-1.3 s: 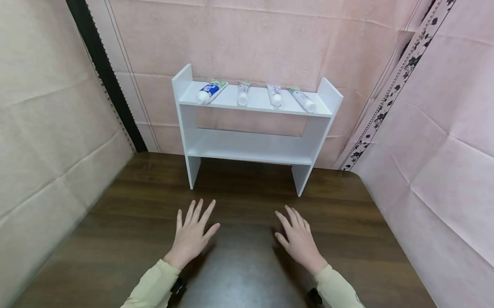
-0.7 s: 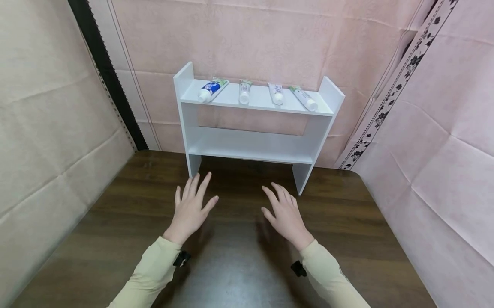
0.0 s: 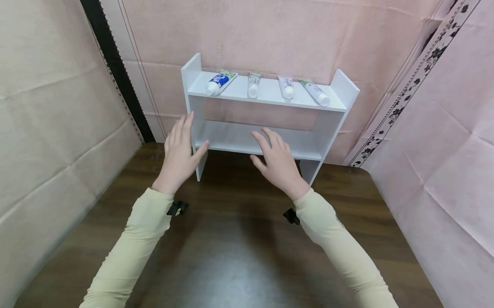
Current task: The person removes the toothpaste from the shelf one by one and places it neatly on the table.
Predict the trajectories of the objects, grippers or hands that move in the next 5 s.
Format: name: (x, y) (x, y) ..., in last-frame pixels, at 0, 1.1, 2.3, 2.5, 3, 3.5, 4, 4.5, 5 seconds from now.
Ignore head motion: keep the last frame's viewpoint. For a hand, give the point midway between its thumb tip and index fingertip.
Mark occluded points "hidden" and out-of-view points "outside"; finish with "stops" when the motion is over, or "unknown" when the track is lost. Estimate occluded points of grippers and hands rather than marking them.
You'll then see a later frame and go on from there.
blue and green Crest toothpaste tube: (219, 81) (219, 81) (217, 81) (215, 82) (215, 87) (215, 88) (217, 91) (220, 100) (220, 126)
left hand: (198, 127) (186, 74) stops
right hand: (249, 144) (217, 110) (211, 94) (211, 92) (214, 92) (212, 95) (216, 102) (217, 113) (220, 140)

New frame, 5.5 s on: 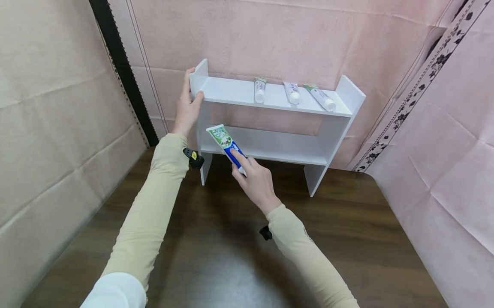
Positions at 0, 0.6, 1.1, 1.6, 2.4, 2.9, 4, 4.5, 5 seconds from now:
blue and green Crest toothpaste tube: (229, 147) (230, 171) (229, 189) (228, 201) (223, 208) stops
right hand: (230, 159) (231, 179) (229, 195) (229, 204) (220, 212) (216, 216) (215, 225) stops

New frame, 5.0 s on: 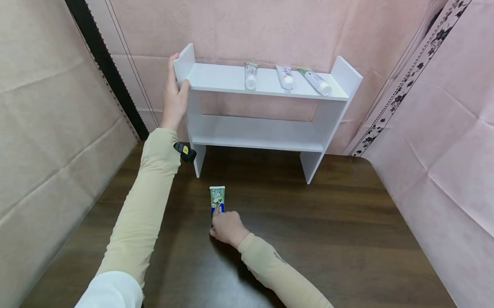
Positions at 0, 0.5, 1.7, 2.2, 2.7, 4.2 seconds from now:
blue and green Crest toothpaste tube: (218, 206) (217, 205) (214, 216) stops
slim white toothpaste tube with green and orange end: (251, 75) (251, 75) (251, 75) (251, 75) (248, 78) (255, 86)
right hand: (211, 218) (212, 215) (247, 105) (244, 83) (242, 81) (250, 96)

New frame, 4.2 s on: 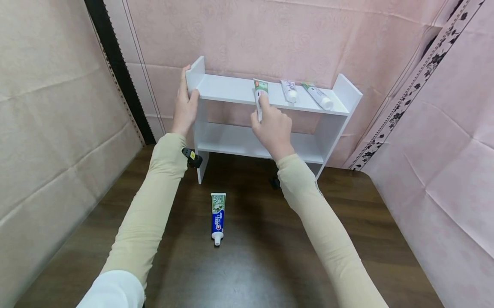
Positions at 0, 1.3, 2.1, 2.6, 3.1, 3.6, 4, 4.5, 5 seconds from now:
slim white toothpaste tube with green and orange end: (261, 98) (262, 126) (255, 150) (255, 170) (253, 183) (254, 196) (259, 204) (257, 211) (256, 213)
right hand: (257, 106) (260, 135) (255, 156) (254, 172) (254, 185) (254, 197) (258, 203) (254, 216) (253, 220)

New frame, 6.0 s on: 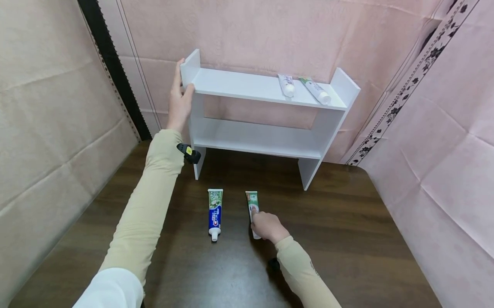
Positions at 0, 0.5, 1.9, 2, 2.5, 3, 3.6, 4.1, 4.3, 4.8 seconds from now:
white toothpaste tube with blue-purple lettering: (286, 85) (286, 85) (286, 85) (286, 85) (286, 85) (282, 87) (279, 85) (279, 90) (280, 91) (282, 95)
right hand: (250, 217) (250, 217) (289, 101) (289, 94) (285, 81) (284, 90) (279, 87) (278, 95) (279, 97) (279, 102)

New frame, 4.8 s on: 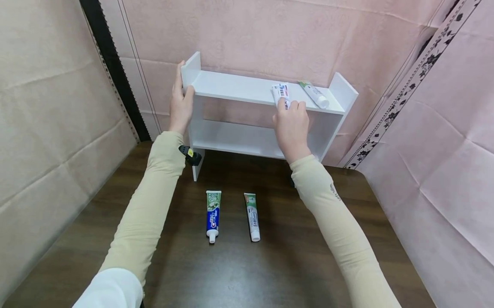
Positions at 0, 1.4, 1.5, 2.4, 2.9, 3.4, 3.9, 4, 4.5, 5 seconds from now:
white toothpaste tube with blue-purple lettering: (282, 98) (286, 111) (286, 112) (284, 126) (273, 166) (274, 185) (274, 203) (274, 205) (274, 208) (274, 209)
right hand: (279, 105) (283, 119) (283, 120) (281, 137) (273, 172) (274, 191) (274, 205) (274, 207) (273, 213) (272, 216)

